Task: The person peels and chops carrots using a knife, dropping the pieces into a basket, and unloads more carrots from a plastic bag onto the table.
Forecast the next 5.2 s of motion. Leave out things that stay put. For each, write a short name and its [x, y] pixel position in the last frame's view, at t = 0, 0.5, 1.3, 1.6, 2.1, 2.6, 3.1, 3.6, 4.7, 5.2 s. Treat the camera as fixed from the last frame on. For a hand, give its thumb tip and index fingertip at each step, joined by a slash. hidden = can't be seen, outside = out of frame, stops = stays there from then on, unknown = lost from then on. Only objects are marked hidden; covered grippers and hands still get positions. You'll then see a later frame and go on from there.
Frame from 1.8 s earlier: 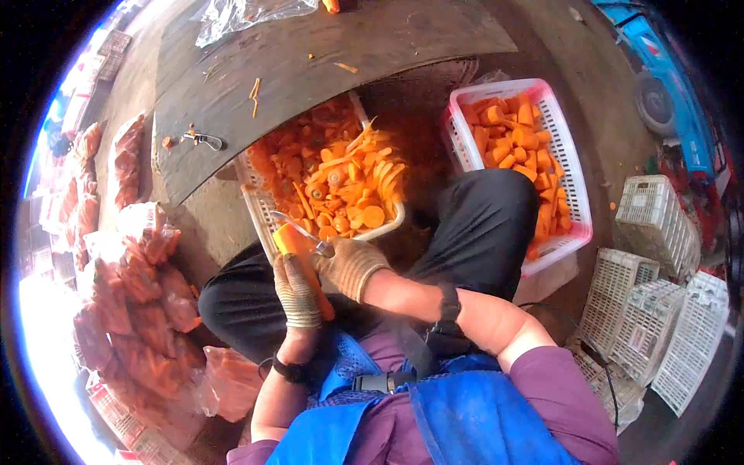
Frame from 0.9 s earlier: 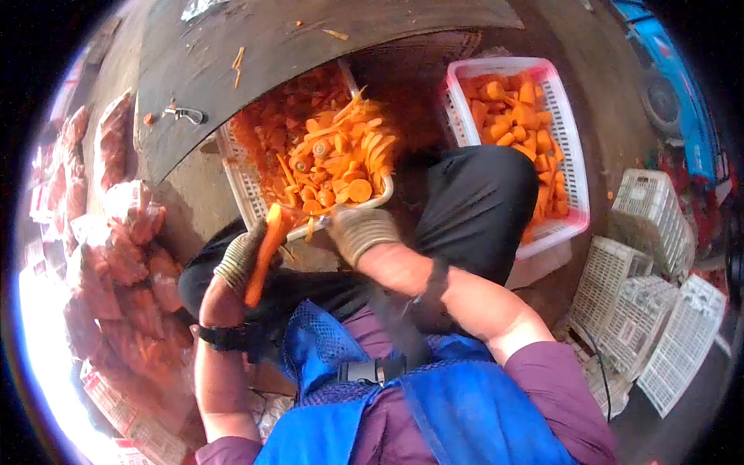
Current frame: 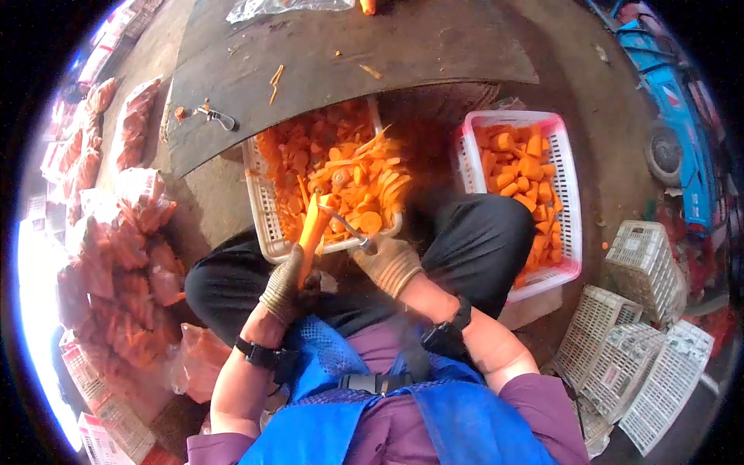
curved knife: [349, 228] [415, 211] [510, 203] [532, 250] [559, 259] [560, 215] [487, 181] [353, 122] [328, 133] [396, 174]
long carrot: [312, 237] [438, 192] [582, 271] hidden hidden hidden hidden hidden hidden hidden
left hand: [302, 250]/[316, 260] [415, 222]/[409, 222] [589, 275]/[570, 277] [588, 228]/[582, 212] [248, 182]/[254, 174] [175, 314]/[176, 312] [277, 302]/[278, 305] [292, 313]/[294, 317] [225, 306]/[232, 309] [138, 181]/[144, 173]
right hand: [352, 247]/[369, 248] [426, 245]/[420, 243] [496, 235]/[491, 234] [515, 262]/[511, 264] [541, 262]/[533, 259] [526, 229]/[514, 233] [451, 213]/[440, 217] [340, 157]/[341, 167] [302, 167]/[305, 180] [365, 204]/[360, 212]

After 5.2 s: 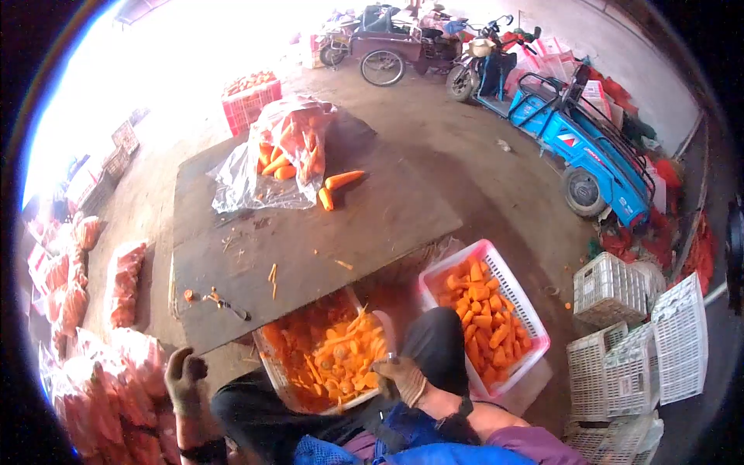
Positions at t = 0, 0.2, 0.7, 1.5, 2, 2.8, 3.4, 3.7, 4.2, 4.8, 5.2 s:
curved knife: [389, 339] [391, 316] [374, 322] [371, 321] [363, 350] [339, 374] [335, 379] [334, 382] [341, 361] [324, 356] [324, 368]
tapered carrot: [343, 179] [343, 179] [349, 177] [245, 316] [320, 414] [318, 376] [316, 388] [319, 392] [296, 384] [329, 393] [303, 383]
left hand: [191, 356]/[192, 349] [276, 282]/[275, 276] [346, 179]/[341, 176] [249, 314]/[238, 283] [318, 414]/[325, 402] [321, 376]/[323, 373] [320, 384]/[326, 388] [325, 392]/[332, 394] [304, 387]/[288, 370] [323, 398]/[324, 396] [309, 393]/[299, 389]
right hand: [376, 364]/[373, 370] [376, 341]/[372, 346] [373, 341]/[374, 347] [365, 347]/[369, 349] [358, 375]/[362, 383] [347, 385]/[352, 381] [343, 382]/[350, 380] [340, 384]/[343, 381] [347, 377]/[354, 381] [335, 374]/[340, 373] [336, 376]/[343, 377]

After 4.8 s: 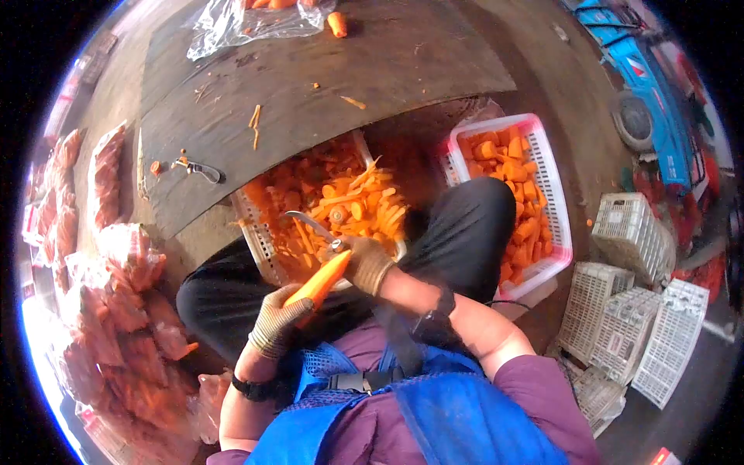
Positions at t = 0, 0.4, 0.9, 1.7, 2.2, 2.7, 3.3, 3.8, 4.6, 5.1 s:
curved knife: [316, 229] [315, 245] [320, 251] [453, 209] [546, 205] [509, 144] [510, 191] [527, 187] [532, 189] [341, 258]
tapered carrot: [319, 282] [285, 269] [248, 303] [416, 183] [555, 182] [538, 159] hidden hidden hidden hidden
short carrot piece: [337, 24] [337, 24] [337, 24] [337, 24] [337, 24] [337, 24] [337, 24] [335, 18] [275, 258] [308, 279]
left hand: [309, 299]/[312, 290] [293, 287]/[280, 280] [247, 313]/[258, 288] [403, 191]/[397, 193] [551, 171]/[540, 163] [528, 169]/[524, 151] [506, 142]/[497, 132] [356, 16]/[332, 16] [265, 262]/[280, 231] [314, 291]/[321, 276]
right hand: [329, 254]/[335, 252] [329, 258]/[338, 258] [334, 265]/[341, 265] [449, 246]/[444, 244] [536, 233]/[528, 228] [503, 177]/[498, 177] [498, 210]/[492, 218] [506, 200]/[504, 207] [514, 180]/[508, 194] [357, 272]/[363, 260]

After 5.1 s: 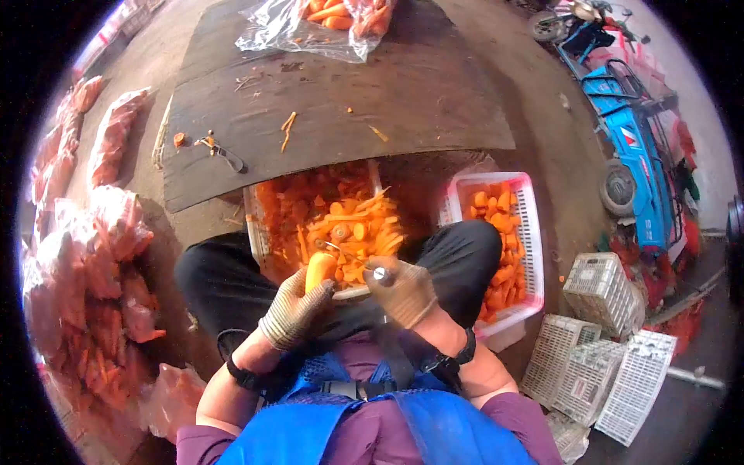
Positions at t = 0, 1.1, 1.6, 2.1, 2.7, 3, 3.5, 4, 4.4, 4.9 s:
curved knife: [355, 260] [348, 269] [346, 270] [328, 272] [340, 251] [349, 242] [400, 229] [462, 243] [445, 248] [402, 256]
short carrot piece: [320, 274] [332, 270] [333, 268] [328, 274] [318, 273] [316, 258] [343, 215] [499, 207] hidden hidden
left hand: [332, 280]/[336, 272] [339, 269]/[343, 280] [346, 274]/[340, 272] [345, 286]/[336, 274] [318, 271]/[324, 258] [303, 250]/[322, 251] [341, 236]/[343, 207] [473, 203]/[475, 193] [309, 150]/[308, 149] [259, 327]/[262, 321]
right hand: [367, 275]/[373, 267] [355, 276]/[359, 270] [354, 272]/[355, 271] [349, 275]/[352, 275] [352, 267]/[357, 272] [353, 263]/[356, 267] [399, 254]/[394, 262] [453, 277]/[445, 280] [432, 283]/[429, 284] [377, 287]/[370, 290]

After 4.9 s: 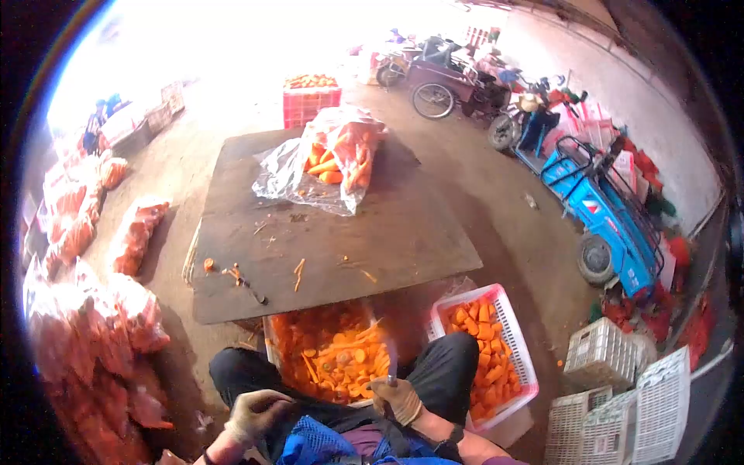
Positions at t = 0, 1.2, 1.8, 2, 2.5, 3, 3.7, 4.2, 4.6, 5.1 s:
curved knife: [392, 362] [355, 324] [401, 274] [391, 265] [364, 264] [346, 262] [376, 243] [377, 247] [384, 239] [390, 237]
left hand: [287, 404]/[289, 402] [363, 377]/[363, 379] [358, 308]/[359, 311] [343, 307]/[346, 309] [277, 213]/[279, 207] [313, 171]/[312, 168] [307, 179]/[308, 169] [331, 139]/[329, 136] [329, 140]/[328, 139] [335, 153]/[334, 152]
right hand: [374, 384]/[370, 389] [342, 358]/[344, 360] [392, 295]/[394, 304] [382, 285]/[387, 295] [365, 278]/[371, 279] [355, 270]/[360, 272] [379, 252]/[381, 254] [381, 261]/[377, 251] [388, 244]/[389, 244] [392, 243]/[393, 244]

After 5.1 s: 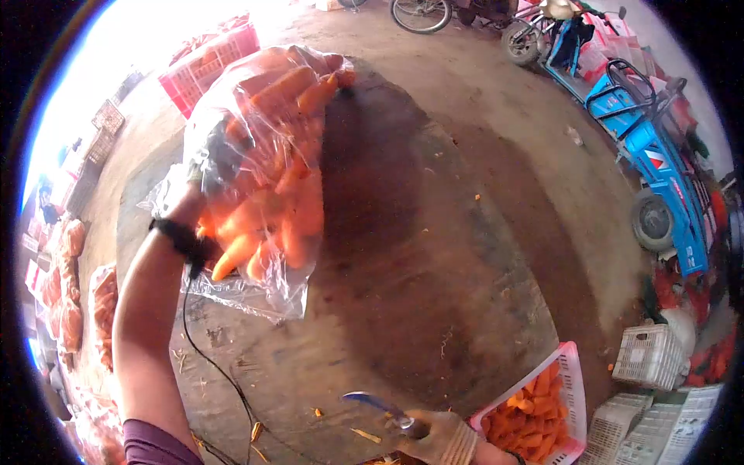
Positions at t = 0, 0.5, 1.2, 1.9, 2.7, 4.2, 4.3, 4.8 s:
curved knife: [388, 409] [386, 396] [379, 396] [374, 403] [378, 407] [394, 400] [401, 397] [411, 399]
clear plastic bag of carrots: [262, 169] [262, 168] [269, 177] [274, 178] [272, 167] [279, 156] [275, 149] [283, 142]
left hand: [233, 172]/[232, 165] [249, 138]/[248, 135] [216, 158]/[216, 156] [224, 190]/[222, 186] [241, 134]/[244, 127] [279, 154]/[278, 147] [267, 175]/[265, 168] [325, 138]/[330, 133]
right hand: [391, 445]/[396, 429] [391, 428]/[393, 416] [380, 428]/[382, 412] [374, 436]/[376, 419] [386, 435]/[388, 424] [403, 432]/[396, 417] [407, 436]/[401, 421] [412, 433]/[409, 418]

